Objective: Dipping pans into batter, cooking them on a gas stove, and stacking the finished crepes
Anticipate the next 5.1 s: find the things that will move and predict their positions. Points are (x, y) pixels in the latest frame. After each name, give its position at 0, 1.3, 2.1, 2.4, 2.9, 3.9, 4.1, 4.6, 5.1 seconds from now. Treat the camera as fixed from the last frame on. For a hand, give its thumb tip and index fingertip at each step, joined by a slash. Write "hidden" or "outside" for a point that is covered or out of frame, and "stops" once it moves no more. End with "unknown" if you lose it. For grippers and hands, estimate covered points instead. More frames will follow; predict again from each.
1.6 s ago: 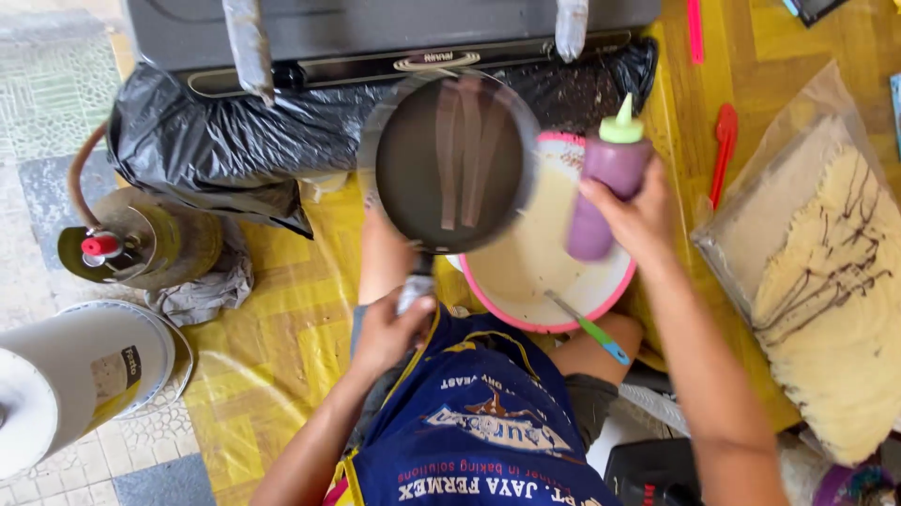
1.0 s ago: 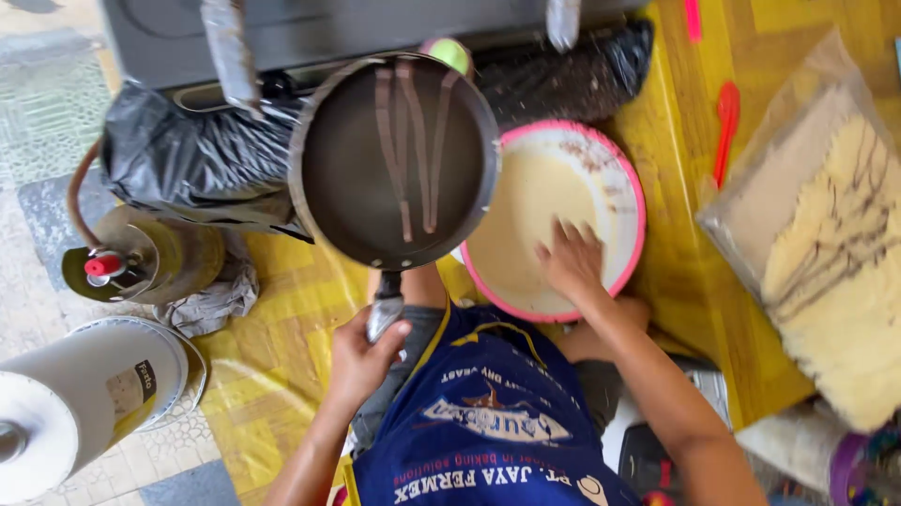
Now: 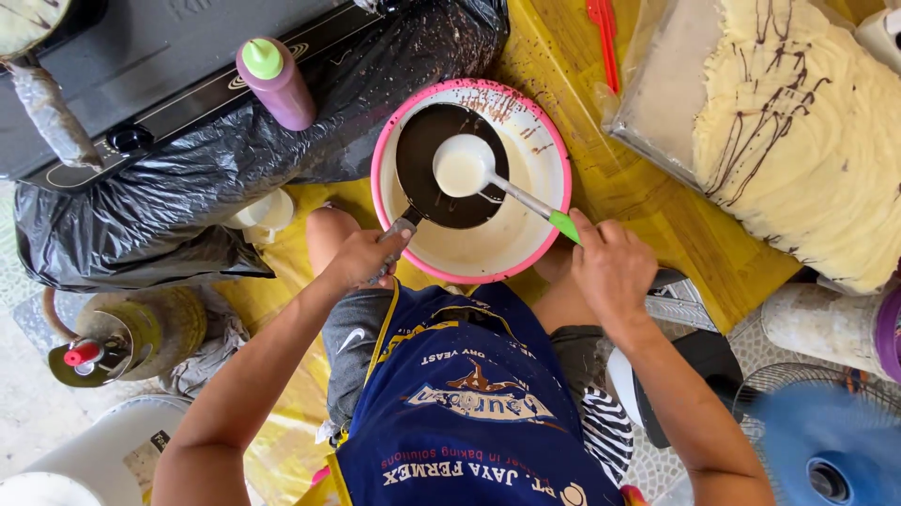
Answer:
black frying pan with wrapped handle: (449, 164) (515, 194) (544, 180) (489, 154) (465, 176) (391, 87) outside outside hidden
black frying pan with wrapped handle: (28, 17) (28, 17) (28, 17) (28, 17) (28, 17) outside outside outside (889, 8)
metal ladle with green handle: (518, 194) (556, 187) (604, 180) (557, 227) (522, 251) (537, 264) stops
left hand: (408, 237)/(394, 261) (461, 240)/(449, 268) (458, 282)/(446, 288) (399, 244)/(369, 235) (382, 242)/(362, 238) (352, 223)/(357, 241) (257, 151)/(269, 167) (9, 124)/(89, 134) unknown
right hand: (586, 243)/(574, 215) (612, 255)/(610, 221) (654, 262)/(661, 234) (593, 274)/(595, 252) (548, 267)/(543, 268) outside outside (631, 180)/(584, 157) (766, 163)/(821, 129)

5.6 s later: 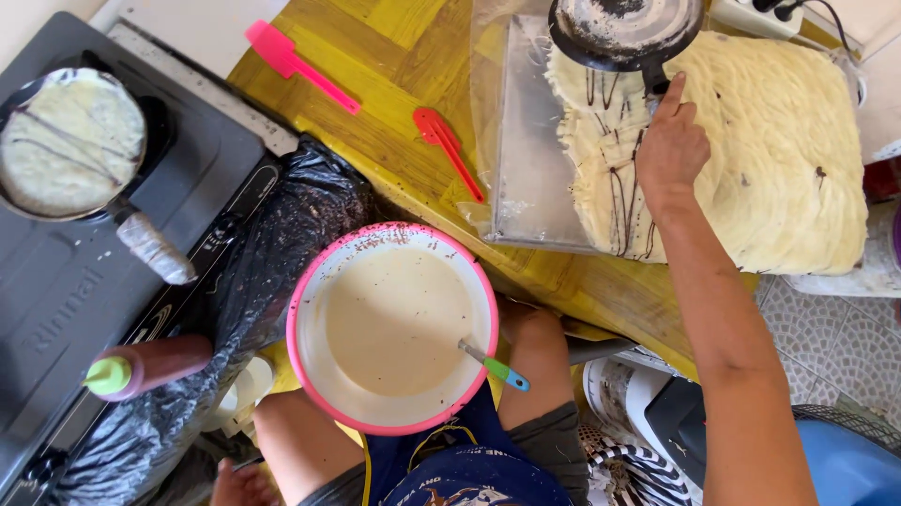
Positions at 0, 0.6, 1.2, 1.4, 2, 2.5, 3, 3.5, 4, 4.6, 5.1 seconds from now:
black frying pan with wrapped handle: (625, 22) outside outside outside (263, 495) outside outside (236, 468) (196, 496) (196, 466) outside
purple squeeze bottle with green cap: (148, 365) (206, 345) (281, 319) (421, 366) (515, 386) (241, 294) (160, 313) stops
metal ladle with green handle: (486, 361) (486, 361) (486, 361) (486, 361) hidden hidden (513, 294) (490, 289) (425, 303) (412, 297) (461, 298)
left hand: (231, 452)/(266, 465) (274, 470)/(249, 457) outside (383, 471)/(380, 490) (429, 439)/(423, 447) outside outside (331, 424)/(313, 434) (329, 389)/(335, 409) (376, 401)/(389, 408) (393, 391)/(395, 412)
right hand: (663, 124)/(687, 74) (278, 426)/(284, 424) (290, 345)/(277, 287) (402, 385)/(419, 315) (509, 396)/(517, 349) (247, 334)/(234, 271) (455, 294)/(452, 283) (532, 313)/(529, 301) (489, 359)/(459, 341) (484, 368)/(452, 352) (510, 371)/(501, 339)

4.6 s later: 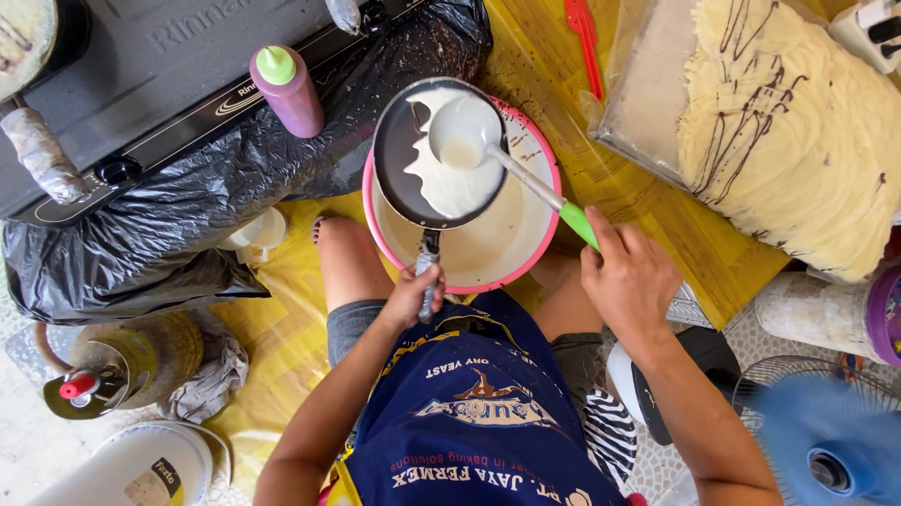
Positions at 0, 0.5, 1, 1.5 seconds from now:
black frying pan with wrapped handle: (439, 152) (509, 198) (508, 197) (455, 183)
metal ladle with green handle: (525, 177) (552, 206) (576, 203) (555, 229)
left hand: (437, 263)/(441, 277) (472, 252)/(459, 275) (460, 288)/(446, 299) (388, 254)/(360, 254)
right hand: (597, 242)/(587, 211) (593, 268)/(598, 238) (604, 269)/(614, 241) (584, 270)/(590, 246)

